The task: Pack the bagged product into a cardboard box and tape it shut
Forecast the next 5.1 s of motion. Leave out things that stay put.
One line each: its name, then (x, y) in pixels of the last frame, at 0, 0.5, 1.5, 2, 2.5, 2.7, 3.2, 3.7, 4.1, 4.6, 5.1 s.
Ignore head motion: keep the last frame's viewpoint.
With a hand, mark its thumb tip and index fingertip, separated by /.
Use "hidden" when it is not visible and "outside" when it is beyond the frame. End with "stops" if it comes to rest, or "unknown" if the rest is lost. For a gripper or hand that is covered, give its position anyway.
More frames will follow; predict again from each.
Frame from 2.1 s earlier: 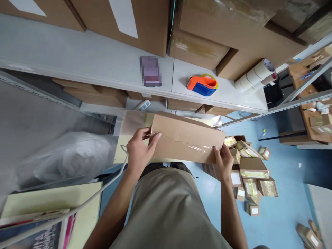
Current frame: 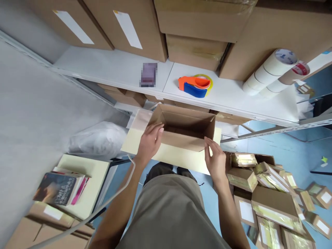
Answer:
long brown cardboard box: (183, 127) (187, 131) (196, 141) (196, 141) (196, 141) (196, 141) (196, 141) (196, 141) (185, 127) (178, 138) (171, 137)
product in translucent white bag: (139, 119) (139, 119) (140, 121) (131, 125) (135, 124) (156, 116) (174, 127) (174, 132) (155, 137) stops
left hand: (161, 130)/(164, 126) (161, 140)/(160, 144) (135, 128)/(137, 124) (131, 129)/(135, 129) (119, 125)/(127, 126) (147, 131)/(148, 136) (179, 137)/(179, 144) (180, 143)/(178, 141) (156, 135)/(145, 125) (141, 142)/(145, 130) (144, 144)/(142, 129)
right hand: (207, 146)/(204, 139) (208, 144)/(208, 148) unknown

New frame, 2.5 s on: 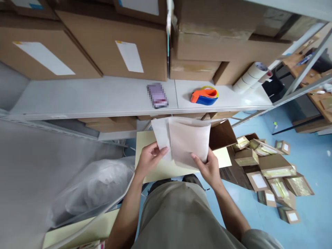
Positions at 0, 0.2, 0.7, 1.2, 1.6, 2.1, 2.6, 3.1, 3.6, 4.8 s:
long brown cardboard box: (220, 135) (220, 135) (220, 135) (220, 135) (202, 132) (202, 143) (198, 144) (198, 146) (197, 142) (199, 143)
product in translucent white bag: (184, 141) (207, 127) (205, 134) (201, 139) (190, 149) (190, 149) (190, 149) (190, 149) (190, 149) hidden
left hand: (169, 148)/(167, 148) (203, 142)/(199, 148) (210, 140)/(211, 146) (211, 145)/(205, 145) (191, 147)/(177, 141) (179, 159)/(176, 147) (186, 158)/(176, 146) (178, 159)/(173, 147) (181, 156)/(183, 150) (185, 145)/(181, 138)
right hand: (193, 153)/(194, 150) (220, 138)/(221, 130) (218, 131)/(209, 125) (211, 134)/(203, 129) (230, 132)/(230, 128) (233, 150)/(228, 150) (217, 151)/(215, 145) (211, 137)/(210, 127) (198, 122)/(199, 124) (220, 145)/(221, 136)

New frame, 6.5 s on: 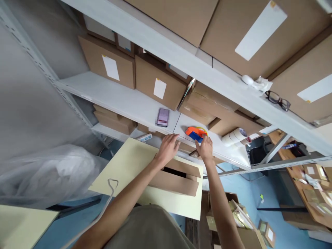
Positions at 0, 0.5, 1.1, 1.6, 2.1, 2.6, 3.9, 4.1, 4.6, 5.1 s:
long brown cardboard box: (174, 177) (174, 177) (174, 177) (174, 177) (174, 177) (166, 173) (170, 173) (175, 173) stops
orange and blue tape dispenser: (196, 134) (192, 140) (173, 160) (163, 170) (172, 164) (171, 165) (185, 178) (184, 178) (208, 181) (210, 185)
left hand: (180, 144)/(181, 135) (161, 146)/(164, 140) (143, 152)/(147, 144) (145, 157)/(148, 162) (142, 161)/(144, 165) (150, 163)/(152, 166) (153, 173)/(157, 164) (163, 172)/(159, 158) (172, 167)/(159, 157) (172, 167)/(160, 156)
right hand: (197, 140)/(201, 136) (188, 145)/(194, 139) (164, 170)/(173, 158) (155, 172)/(169, 173) (159, 164)/(174, 169) (158, 165)/(173, 170) (177, 176)/(189, 180) (178, 176)/(188, 177) (204, 179)/(214, 185) (208, 183)/(214, 185)

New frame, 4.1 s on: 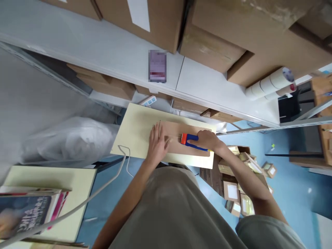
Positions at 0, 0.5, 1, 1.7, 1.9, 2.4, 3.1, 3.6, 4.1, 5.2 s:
long brown cardboard box: (183, 139) (188, 137) (187, 137) (187, 140) (186, 142) (186, 142) (183, 139) (183, 139) (176, 137) (181, 146)
orange and blue tape dispenser: (193, 142) (222, 144) (223, 145) (221, 145) (222, 124) (203, 83) stops
left hand: (169, 138)/(163, 124) (179, 132)/(163, 122) (180, 132)/(163, 122) (182, 133)/(172, 123) (209, 133)/(212, 124) (200, 119)/(208, 112) (170, 135)/(160, 134) (160, 133)/(160, 128) (150, 155)/(149, 145) (167, 158)/(155, 147)
right hand: (187, 141)/(198, 141) (217, 143)/(229, 148) (221, 144)/(226, 145) (222, 143)/(220, 147) (224, 130)/(222, 129) (202, 90)/(205, 80) (197, 141)/(205, 141) (205, 147)/(204, 150) (183, 164)/(186, 159) (211, 121)/(217, 108)

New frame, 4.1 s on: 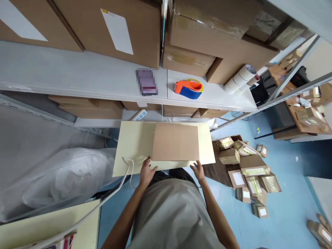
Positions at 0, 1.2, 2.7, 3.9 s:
long brown cardboard box: (176, 142) (185, 146) (182, 143) (182, 143)
orange and blue tape dispenser: (189, 89) (189, 89) (220, 171) (228, 187)
left hand: (156, 165)/(152, 156) (175, 160)/(162, 153) (222, 172)/(217, 166) (231, 189)/(228, 188)
right hand: (190, 164)/(191, 159) (205, 117)/(206, 106) (222, 178)/(219, 172) (231, 197)/(227, 184)

